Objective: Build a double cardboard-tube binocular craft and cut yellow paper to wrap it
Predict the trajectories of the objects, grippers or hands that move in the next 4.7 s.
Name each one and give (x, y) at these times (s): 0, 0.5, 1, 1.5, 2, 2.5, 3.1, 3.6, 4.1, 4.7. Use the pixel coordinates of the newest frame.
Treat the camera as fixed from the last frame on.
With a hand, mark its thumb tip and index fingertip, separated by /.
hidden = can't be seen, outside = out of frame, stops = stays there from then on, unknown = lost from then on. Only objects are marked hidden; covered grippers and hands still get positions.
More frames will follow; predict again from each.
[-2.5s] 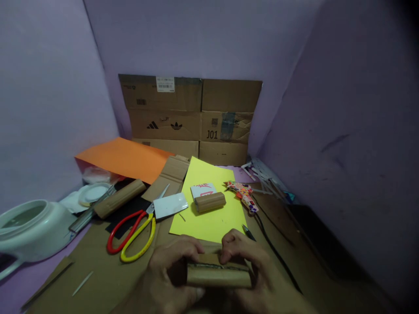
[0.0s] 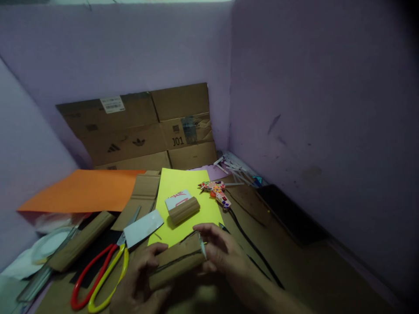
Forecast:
larger brown cardboard tube: (177, 262) (178, 270) (177, 268) (178, 283) (179, 289) (181, 296) (185, 284) (185, 284) (185, 286) (183, 292)
left hand: (169, 279)/(156, 269) (164, 306)/(166, 260) (163, 283)/(174, 276) (172, 298)/(181, 295) (176, 303)/(176, 308) outside/(180, 299) (181, 302)/(187, 271) (179, 297)/(189, 277) (183, 293)/(189, 277) (179, 291)/(176, 292)
right hand: (202, 251)/(193, 231) (192, 268)/(190, 253) (201, 276)/(187, 276) (189, 291)/(182, 278) (188, 297)/(184, 282) outside/(186, 282) (191, 305)/(186, 268) (195, 293)/(186, 272) (198, 294)/(189, 274) (193, 299)/(185, 280)

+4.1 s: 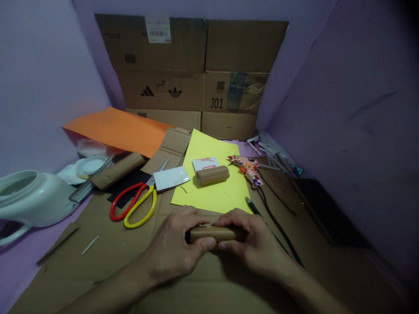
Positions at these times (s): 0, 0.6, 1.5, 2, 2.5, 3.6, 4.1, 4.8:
smaller brown cardboard tube: (213, 175) (213, 175) (213, 175) (209, 176) (210, 192) (206, 203) (203, 209) (207, 214)
plain white cardboard piece: (172, 177) (172, 177) (172, 177) (172, 178) (165, 164) (197, 183) (201, 188) (207, 192)
cardboard piece with red print: (206, 163) (206, 163) (206, 163) (200, 164) (203, 170) (197, 172) (201, 177) (206, 181)
left hand: (212, 239)/(217, 229) (207, 236)/(205, 236) (175, 187)/(164, 206) (167, 187)/(167, 167) (166, 176)/(158, 161) (187, 192)/(188, 176) (187, 193)/(172, 162) (192, 196)/(197, 185)
right hand: (220, 244)/(214, 227) (217, 246)/(213, 230) (214, 238)/(210, 220) (216, 181)/(204, 170) (217, 192)/(203, 185) (218, 183)/(212, 171) (214, 187)/(207, 186) (218, 191)/(213, 195)

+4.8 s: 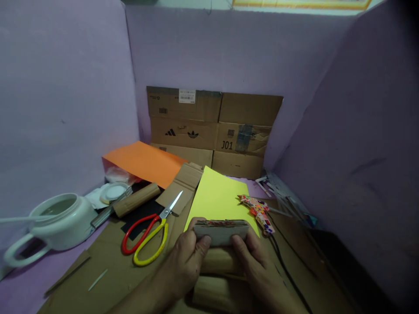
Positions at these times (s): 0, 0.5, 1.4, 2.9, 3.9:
smaller brown cardboard tube: (221, 260) (221, 263) (220, 265) (220, 244) (220, 242)
plain white cardboard piece: (221, 235) (221, 235) (219, 237) (211, 219) (198, 207)
left hand: (206, 236)/(209, 224) (208, 239)/(208, 229) (210, 235)/(210, 228) (198, 219)/(194, 218) (215, 244)/(216, 238)
right hand: (232, 236)/(226, 239) (233, 233)/(226, 230) (231, 235)/(226, 241) (223, 249)/(224, 230) (226, 251)/(225, 225)

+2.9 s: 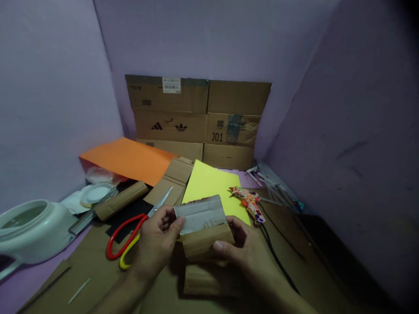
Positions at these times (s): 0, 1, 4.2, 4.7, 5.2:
smaller brown cardboard tube: (208, 242) (210, 240) (238, 222) (236, 225) (236, 228)
plain white cardboard piece: (200, 215) (186, 204) (183, 211) stops
cardboard piece with red print: hidden (202, 217) (218, 200) stops
left hand: (186, 217)/(183, 216) (204, 241)/(206, 234) unknown
right hand: (213, 245)/(214, 225) (215, 247)/(215, 220) (241, 224)/(236, 207) (239, 227)/(233, 208) (240, 230)/(233, 205)

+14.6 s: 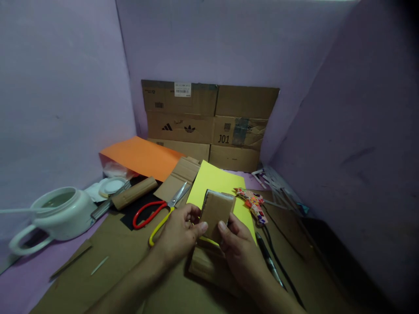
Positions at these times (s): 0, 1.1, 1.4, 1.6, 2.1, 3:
plain white cardboard piece: (222, 195) (226, 208) (224, 211) (216, 238) (215, 221) (208, 243)
cardboard piece with red print: (216, 216) (214, 214) (205, 212) (208, 216) (214, 218) (210, 220)
left hand: (211, 224)/(204, 218) (207, 217)/(207, 217) (198, 217)/(200, 215) (185, 212)/(195, 209) (196, 210)/(200, 202) (205, 211)/(208, 217)
right hand: (217, 221)/(212, 204) (219, 214)/(210, 216) (217, 212)/(215, 214) (216, 216)/(210, 217) (216, 218)/(209, 213) (214, 224)/(206, 212)

